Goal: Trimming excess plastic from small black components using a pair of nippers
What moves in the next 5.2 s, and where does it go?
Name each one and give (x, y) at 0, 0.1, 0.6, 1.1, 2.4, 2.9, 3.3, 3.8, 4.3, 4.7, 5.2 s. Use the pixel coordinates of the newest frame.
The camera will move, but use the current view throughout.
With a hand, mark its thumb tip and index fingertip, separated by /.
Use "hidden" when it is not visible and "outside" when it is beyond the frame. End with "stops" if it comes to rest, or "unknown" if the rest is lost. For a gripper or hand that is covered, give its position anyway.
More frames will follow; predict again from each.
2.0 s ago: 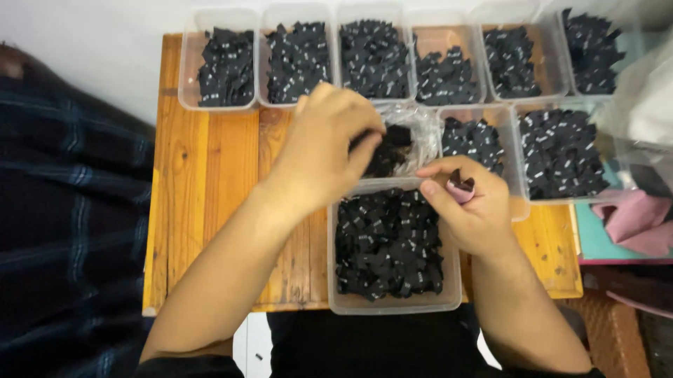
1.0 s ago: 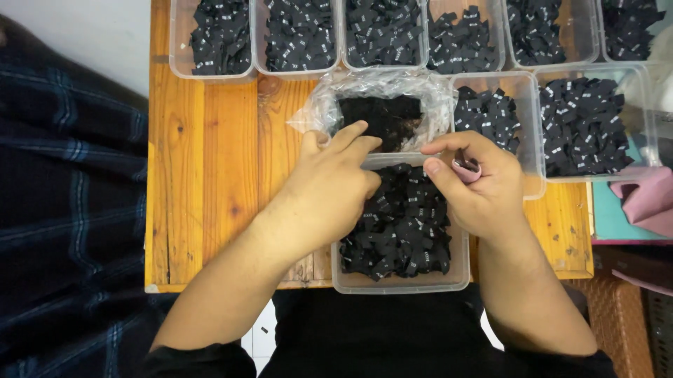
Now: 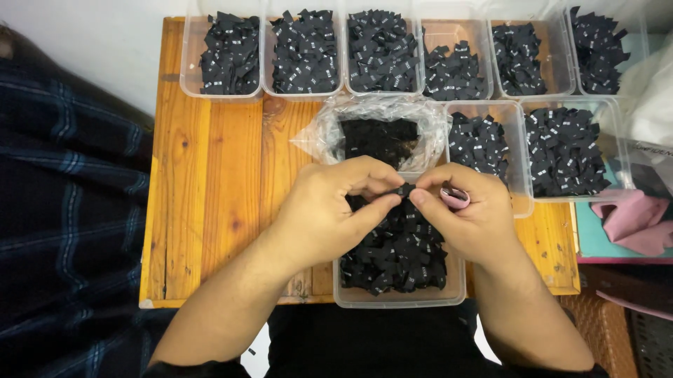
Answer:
pink-handled thread nippers: (454, 196) (456, 195) (456, 189) (447, 199) (457, 187) (457, 184) (433, 182) (423, 182) stops
small black printed label: (406, 190) (407, 191) (411, 184) (400, 190) (406, 188) (403, 181) (390, 170) (381, 162) stops
left hand: (398, 200)/(401, 187) (399, 203)/(402, 188) (394, 187)/(395, 171) (396, 192)/(395, 161) (403, 196)/(402, 188) (399, 189)/(402, 177) (390, 175)/(392, 177) (382, 170)/(386, 162) stops
right hand: (416, 191)/(417, 196) (418, 191)/(420, 196) (418, 189)/(420, 183) (405, 201)/(409, 203) (415, 185)/(413, 187) (416, 180)/(415, 180) (445, 181)/(405, 168) (418, 189)/(408, 178) (412, 192)/(405, 180) stops

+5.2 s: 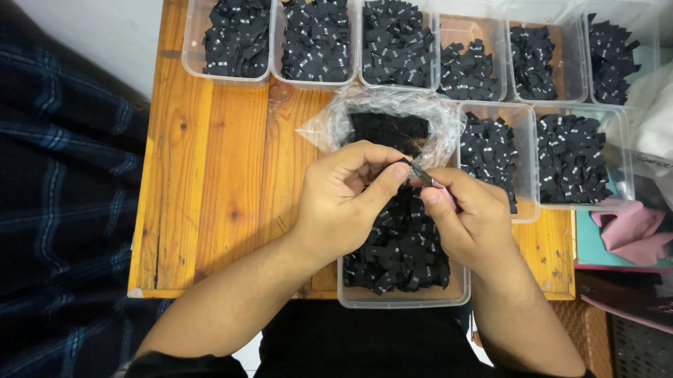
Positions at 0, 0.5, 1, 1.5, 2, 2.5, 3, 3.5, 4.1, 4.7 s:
pink-handled thread nippers: (436, 186) (436, 184) (434, 186) (436, 187) (438, 186) (474, 177) (477, 175) (472, 168) (468, 180) (482, 168)
small black printed label: (404, 161) (403, 161) (403, 161) (404, 163) (406, 161) (394, 159) (400, 169) (410, 173) (421, 184) (422, 170)
left hand: (404, 169)/(407, 163) (403, 168)/(407, 163) (403, 169)/(407, 163) (404, 170)/(408, 165) (403, 168)/(411, 157) (389, 165)/(402, 139) (401, 169)/(406, 151) (402, 167)/(404, 160) (411, 180)/(408, 175) (409, 174)/(410, 165)
right hand: (427, 190)/(419, 178) (433, 188)/(420, 181) (428, 192)/(419, 180) (428, 190)/(419, 182) (429, 193)/(423, 178) (480, 170)/(440, 164) (490, 168)/(440, 165) (453, 185)/(430, 165) (429, 190)/(428, 189) (446, 178)/(436, 168)

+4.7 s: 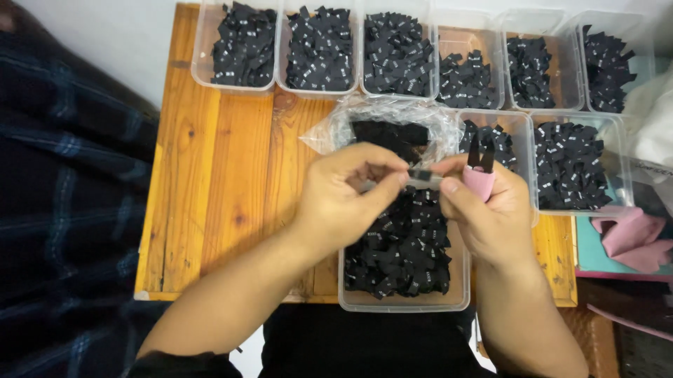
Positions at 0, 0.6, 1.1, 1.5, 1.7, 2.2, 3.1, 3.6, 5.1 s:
pink-handled thread nippers: (478, 173) (491, 176) (487, 171) (480, 175) (479, 176) (464, 207) (462, 199) (447, 198) (480, 188)
small black printed label: hidden hidden hidden hidden hidden (415, 205) (394, 188) (395, 191) hidden
small black printed label: hidden hidden hidden hidden hidden hidden (423, 189) (408, 192) hidden
left hand: (407, 178)/(408, 169) (381, 83)/(392, 54) (384, 200)/(391, 206) (381, 214)/(382, 219) (387, 211)/(388, 217) (408, 212)/(411, 203) (388, 197)/(394, 176) (395, 199)/(405, 181) (394, 93)/(392, 50)
right hand: (444, 182)/(434, 173) (458, 180)/(447, 161) (456, 178)/(448, 159) (448, 180)/(441, 163) (447, 181)/(439, 163) (431, 213)/(428, 195) (422, 202)/(429, 203) (409, 202)/(417, 205) (446, 187)/(446, 185)

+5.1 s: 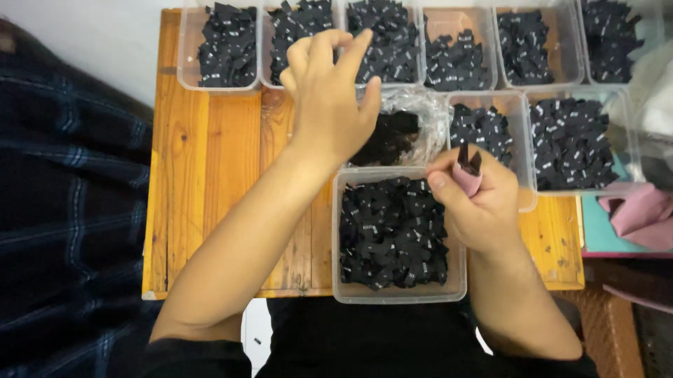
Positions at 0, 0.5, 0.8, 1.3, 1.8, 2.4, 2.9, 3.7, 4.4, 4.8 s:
pink-handled thread nippers: (467, 173) (458, 166) (454, 166) (453, 168) (442, 185) (452, 176) (450, 175) (446, 185) (469, 185) (479, 179)
small bunch of black printed labels: hidden hidden hidden hidden (398, 189) (415, 178) (413, 177) (390, 184) (406, 187) (407, 188)
left hand: (374, 81)/(368, 37) (346, 222)/(359, 223) (350, 223)/(352, 231) (367, 209)/(379, 202) (387, 197)/(382, 177) (360, 217)/(384, 217) (340, 227)/(353, 239) (371, 190)/(372, 176) (394, 191)/(395, 183) (377, 190)/(394, 187)
right hand: (432, 175)/(432, 172) (435, 172)/(433, 168) (430, 173)/(428, 168) (427, 173)/(425, 169) (403, 192)/(409, 185) (420, 173)/(421, 186) (416, 174)/(418, 183) (405, 185)/(408, 183) (410, 186)/(424, 183) (415, 184)/(438, 179)

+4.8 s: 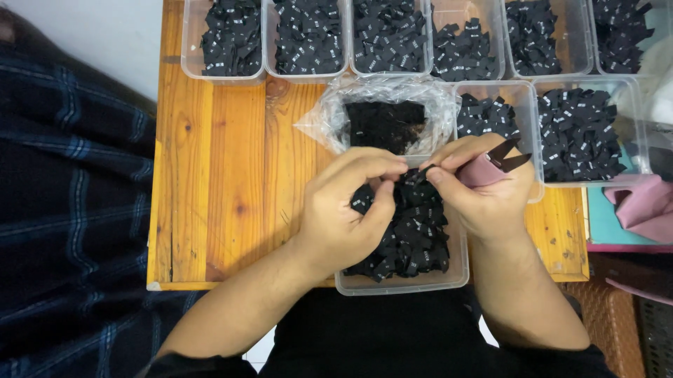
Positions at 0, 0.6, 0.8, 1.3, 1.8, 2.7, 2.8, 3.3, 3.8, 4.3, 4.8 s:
pink-handled thread nippers: (490, 166) (492, 151) (490, 152) (487, 159) (459, 161) (461, 157) (463, 157) (460, 157) (457, 168) (448, 169) (442, 167)
small bunch of black printed labels: (417, 174) (428, 161) (427, 161) (430, 165) (402, 169) (413, 162) (414, 162) (414, 161) (402, 173) stops
left hand: (389, 174)/(407, 171) (412, 221)/(413, 209) (405, 213)/(410, 208) (400, 189)/(397, 189) (389, 175)/(400, 162) (377, 175)/(399, 173) (374, 182)/(386, 184) (378, 188)/(380, 195) (385, 172)/(387, 142) (388, 178)/(397, 145) (390, 183)/(398, 143)
right hand: (424, 171)/(449, 166) (429, 157)/(453, 150) (428, 157)/(453, 150) (426, 164)/(446, 157) (413, 166)/(423, 150) (416, 164)/(427, 144) (418, 164)/(428, 144) (417, 164)/(428, 144) (413, 174)/(423, 156) (405, 176)/(414, 155) (408, 178)/(416, 144)

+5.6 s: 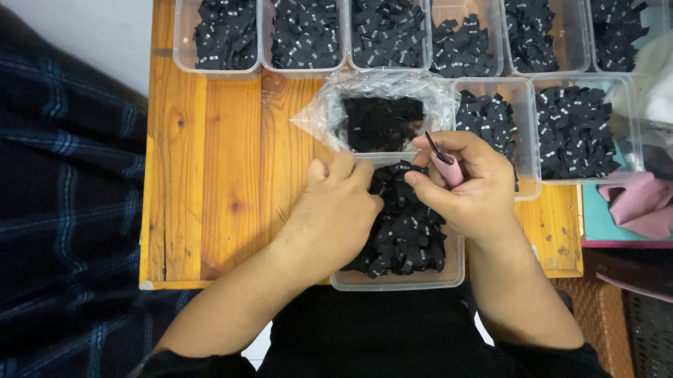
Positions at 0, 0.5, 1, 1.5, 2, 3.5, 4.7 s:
left hand: (364, 209)/(367, 209) (360, 209)/(361, 212) (389, 198)/(390, 194) (379, 175)/(391, 149) (390, 177)/(394, 144) (377, 186)/(378, 199) (390, 175)/(395, 163)

